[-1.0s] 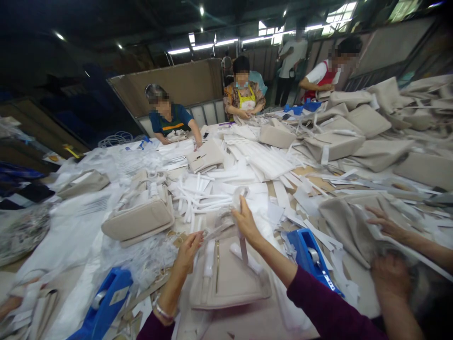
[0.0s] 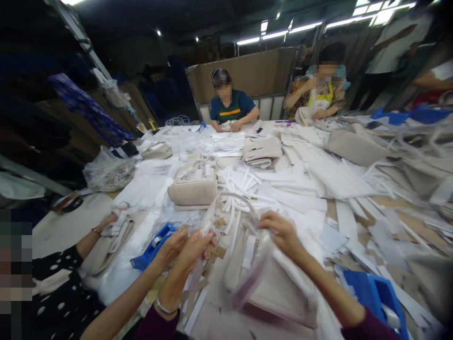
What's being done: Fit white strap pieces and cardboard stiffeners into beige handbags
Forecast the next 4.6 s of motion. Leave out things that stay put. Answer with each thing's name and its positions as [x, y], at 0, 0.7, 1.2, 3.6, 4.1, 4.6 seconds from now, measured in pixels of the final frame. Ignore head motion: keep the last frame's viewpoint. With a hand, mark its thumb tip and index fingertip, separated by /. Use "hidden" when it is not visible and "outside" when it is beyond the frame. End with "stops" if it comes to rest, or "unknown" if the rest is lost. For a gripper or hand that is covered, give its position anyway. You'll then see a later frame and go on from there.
beige handbag with straps: [269, 279] [236, 207] stops
bunch of small cardboard and plastic pieces: hidden [214, 231] [214, 223] [232, 144] [228, 151] [225, 158]
right hand: [268, 231]/[257, 231] [214, 223]/[208, 217] unknown

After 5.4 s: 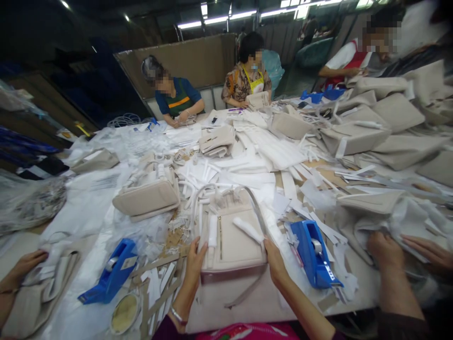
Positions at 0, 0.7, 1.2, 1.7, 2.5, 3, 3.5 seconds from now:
beige handbag with straps: [232, 238] [234, 237] [237, 237] [236, 236] [229, 224] [229, 218] [228, 210]
left hand: [204, 243]/[200, 239] [212, 244]/[206, 231] [197, 240]/[207, 252] [216, 220]/[210, 223] [207, 220]/[204, 225] unknown
right hand: [265, 239]/[259, 235] [259, 249]/[252, 232] [271, 243]/[267, 239] [267, 229]/[259, 225] unknown

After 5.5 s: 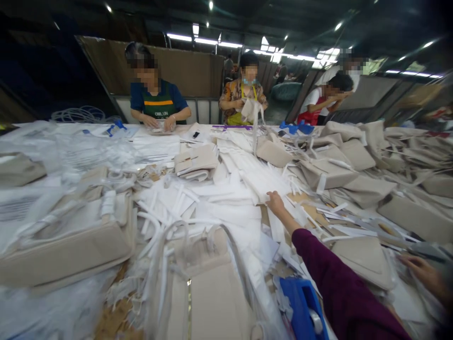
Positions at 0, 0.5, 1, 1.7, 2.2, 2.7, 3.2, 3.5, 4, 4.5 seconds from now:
beige handbag with straps: [209, 297] [214, 311] [213, 307] [208, 304] [208, 304] [208, 304] [208, 304] [208, 304] [208, 304] [209, 314]
white foam sheet: [263, 184] [270, 187] [314, 176] outside outside outside outside outside outside outside
right hand: [269, 202]/[268, 195] [285, 191]/[283, 187] [331, 227]/[330, 200] outside outside/[241, 325] outside/[243, 312] [269, 333]/[259, 311] outside/[253, 321] [258, 296]/[260, 291] [275, 249]/[272, 237]

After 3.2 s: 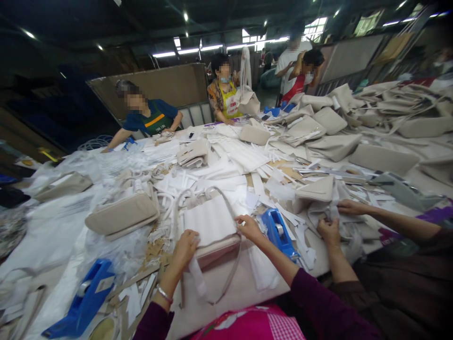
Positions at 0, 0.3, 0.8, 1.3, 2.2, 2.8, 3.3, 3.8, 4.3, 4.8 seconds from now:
left hand: [196, 241]/[199, 236] [200, 245]/[199, 237] [218, 243]/[226, 230] [216, 246]/[223, 230] [203, 223]/[205, 217] [187, 196]/[201, 194] [211, 223]/[215, 225] [198, 220]/[201, 215] [199, 227]/[203, 221] [203, 228]/[203, 219]
right hand: [239, 228]/[234, 221] [232, 238]/[230, 224] [237, 219]/[240, 219] [235, 182]/[235, 177] [215, 284]/[205, 272] [198, 231]/[199, 236] [209, 194]/[208, 195] [221, 223]/[219, 233] [213, 229]/[210, 233] [213, 222]/[209, 223]

